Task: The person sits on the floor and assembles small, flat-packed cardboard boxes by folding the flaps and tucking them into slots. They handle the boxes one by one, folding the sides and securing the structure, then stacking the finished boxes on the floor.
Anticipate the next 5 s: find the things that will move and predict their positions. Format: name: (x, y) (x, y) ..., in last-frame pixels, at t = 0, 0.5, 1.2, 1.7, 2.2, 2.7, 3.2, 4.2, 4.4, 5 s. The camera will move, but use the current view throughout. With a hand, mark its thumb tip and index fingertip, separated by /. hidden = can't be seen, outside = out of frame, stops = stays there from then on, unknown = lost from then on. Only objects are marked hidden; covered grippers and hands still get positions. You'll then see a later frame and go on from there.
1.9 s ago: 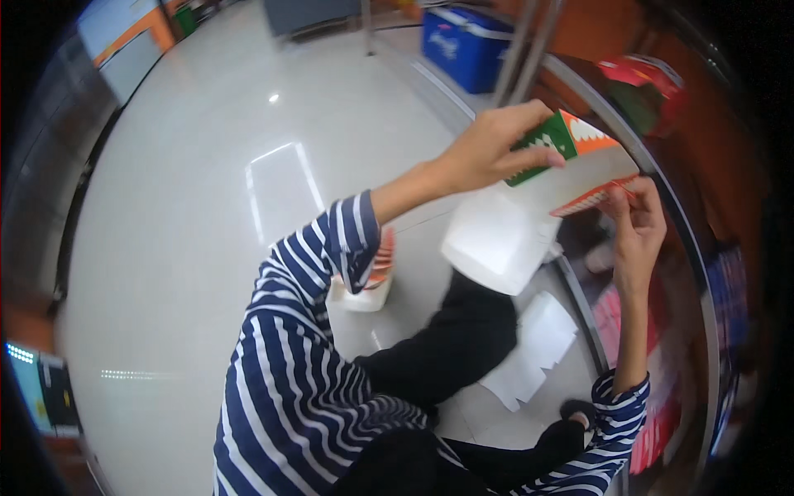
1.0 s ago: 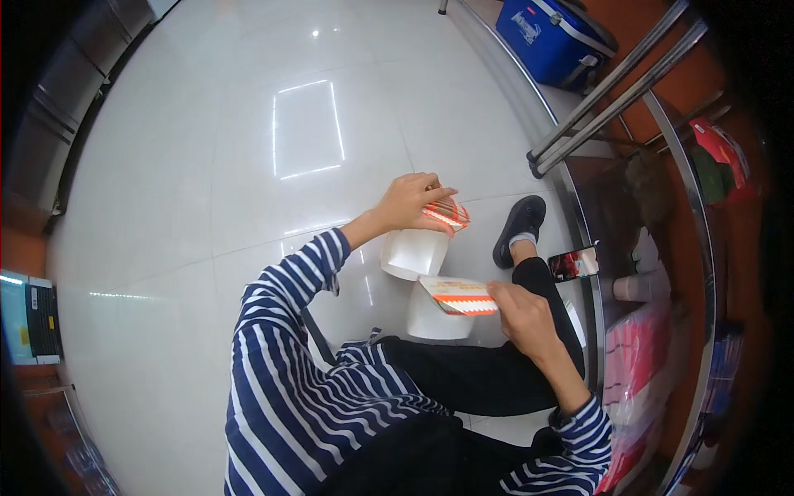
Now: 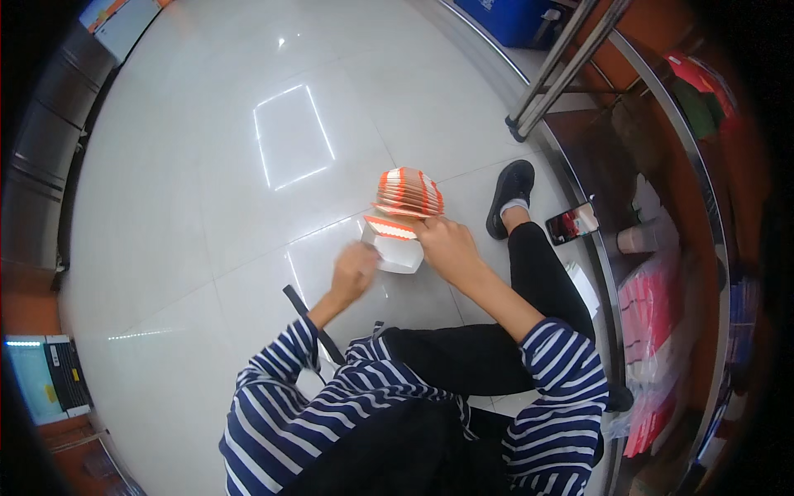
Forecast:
orange, green and white cardboard clamshell box: (396, 241) (380, 241) (369, 241) (408, 243) (404, 235) (409, 237) (408, 235) (400, 242) (400, 244) (398, 238)
left hand: (367, 251)/(371, 239) (412, 256)/(401, 229) (397, 257)/(381, 245) (408, 264)/(421, 198) (406, 225)/(408, 192) (413, 224)/(415, 194) (416, 215)/(411, 200) (413, 221)/(412, 195) (409, 234)/(414, 199) (402, 206)/(398, 186)
right hand: (427, 240)/(423, 230) (525, 302)/(530, 296) (533, 354)/(530, 350) (527, 361)/(523, 356) (524, 363)/(521, 359) (563, 285)/(560, 280) (390, 163)/(393, 176) (420, 243)/(391, 187) (412, 241)/(394, 187) (407, 214)/(395, 197)

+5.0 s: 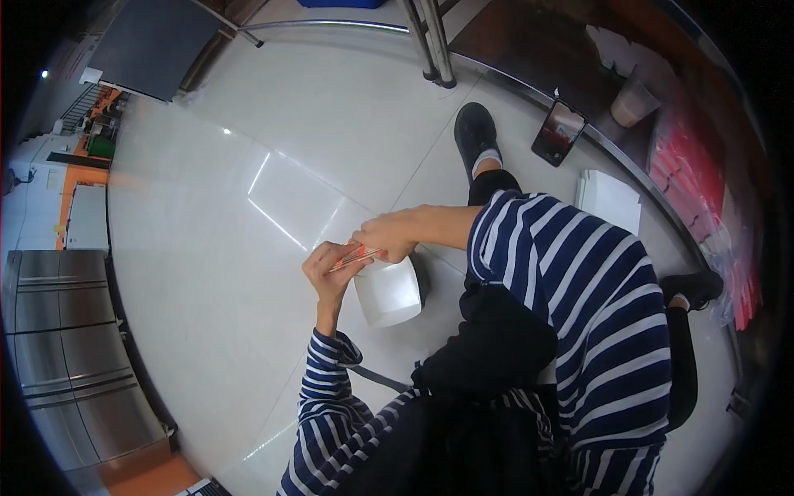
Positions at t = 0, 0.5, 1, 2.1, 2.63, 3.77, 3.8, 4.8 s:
orange, green and white cardboard clamshell box: (386, 285) (385, 286) (384, 289) (383, 270) (375, 274) (372, 336) (368, 339) (385, 348)
left hand: (367, 259)/(350, 245) (367, 262)/(348, 242) (352, 269)/(343, 238) (417, 295)/(396, 262) (404, 287)/(389, 260) (408, 313)/(395, 313) (402, 312)/(389, 314) (348, 326)/(336, 295)
right hand: (381, 256)/(362, 247) (381, 255)/(364, 244) (382, 258)/(363, 246) (392, 246)/(370, 234) (398, 265)/(364, 221) (556, 339)/(548, 336) (560, 340)/(553, 336) (396, 336)/(403, 317)

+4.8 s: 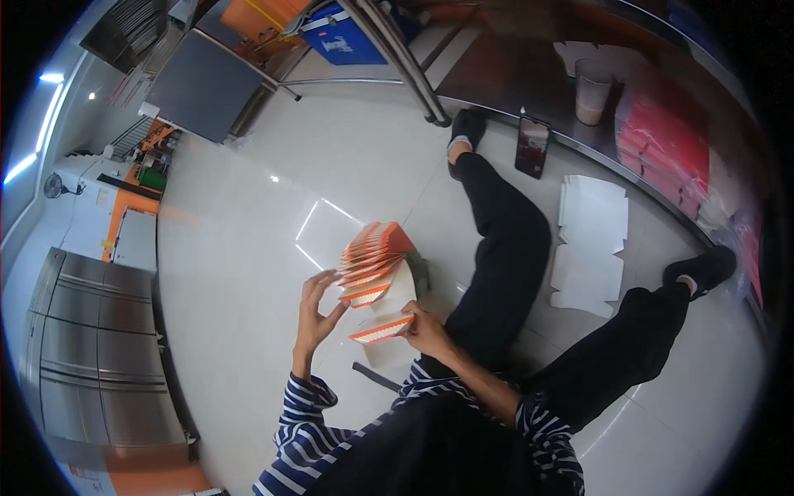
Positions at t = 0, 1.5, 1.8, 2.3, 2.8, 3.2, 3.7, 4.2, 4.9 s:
orange, green and white cardboard clamshell box: (386, 339) (369, 309) (373, 315) (381, 304) (384, 286) stops
left hand: (348, 304)/(339, 277) (368, 283)/(364, 240) (362, 295)/(363, 240) (357, 269)/(358, 246) (354, 265)/(359, 245) (357, 273)/(359, 247) (390, 302)/(350, 241) (385, 306)/(363, 252) (385, 303)/(370, 277)
right hand: (396, 330)/(403, 312) (372, 300)/(390, 285) (368, 305)/(391, 287) (382, 294)/(393, 283) (378, 278)/(408, 254) (374, 297)/(383, 269) (389, 303)/(400, 288) (380, 286)/(404, 269) (385, 284)/(404, 258)

